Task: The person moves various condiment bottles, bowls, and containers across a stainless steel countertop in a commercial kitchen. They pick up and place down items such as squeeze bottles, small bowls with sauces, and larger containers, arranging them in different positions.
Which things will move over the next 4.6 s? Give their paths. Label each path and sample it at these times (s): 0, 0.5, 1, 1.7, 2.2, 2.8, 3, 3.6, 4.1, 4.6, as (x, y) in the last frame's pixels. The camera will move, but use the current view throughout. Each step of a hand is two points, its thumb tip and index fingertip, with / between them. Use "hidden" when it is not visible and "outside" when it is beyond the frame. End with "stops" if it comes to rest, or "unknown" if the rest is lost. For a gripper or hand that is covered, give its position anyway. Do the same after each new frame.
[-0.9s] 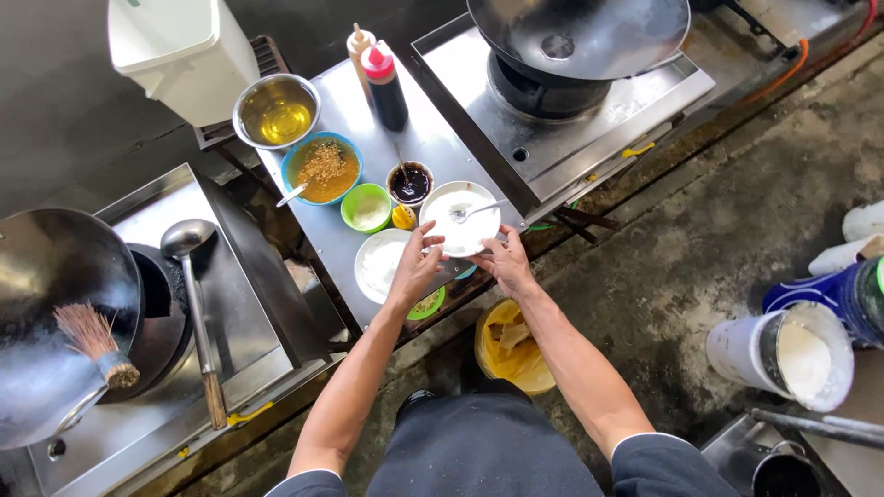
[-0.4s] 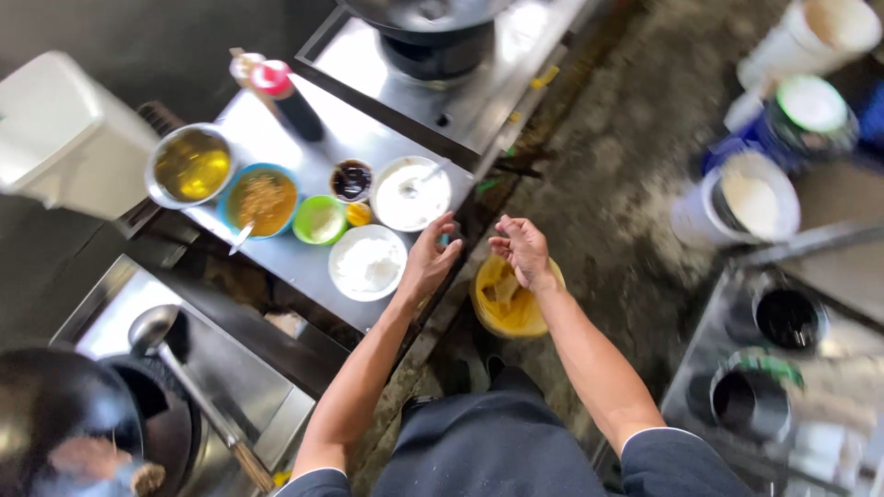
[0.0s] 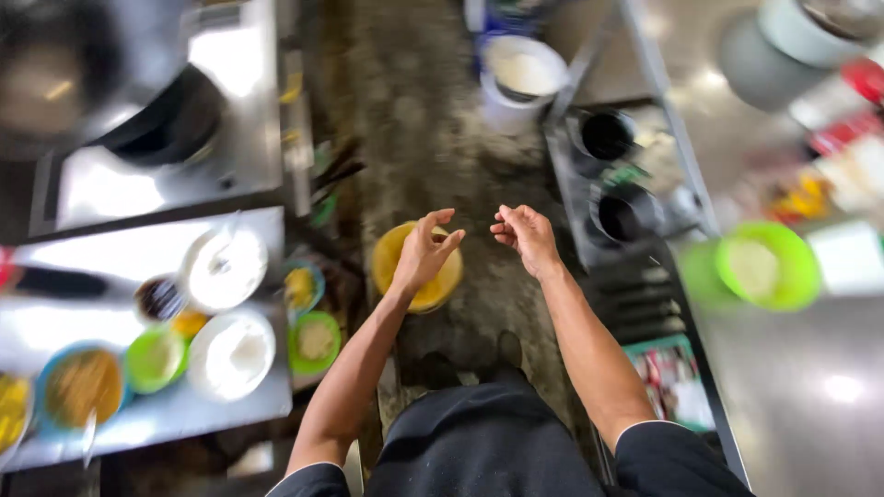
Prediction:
lime green bowl with pale contents: (767, 265) (767, 265) (715, 227) (699, 229) (716, 228) (716, 228) (716, 228) (716, 228) (716, 228) (676, 218)
beige cloth towel: hidden outside outside outside outside outside outside (882, 123) (812, 118) (812, 118)
left hand: (460, 232)/(447, 210) (619, 243)/(618, 204) (645, 230)/(641, 200) (650, 214)/(641, 181) (815, 163)/(815, 106) (796, 163)/(785, 176) (763, 183)/(779, 188) (776, 176)/(772, 198) (664, 187)/(655, 178) (614, 212)/(615, 198)
right hand: (506, 208)/(506, 222) (706, 255)/(718, 245) (713, 259)/(716, 253) (761, 248)/(761, 248) (835, 199)/(850, 190) (805, 211)/(811, 208) (816, 202)/(855, 179) (777, 194)/(814, 183) (721, 244)/(746, 244) (747, 220)/(793, 209)

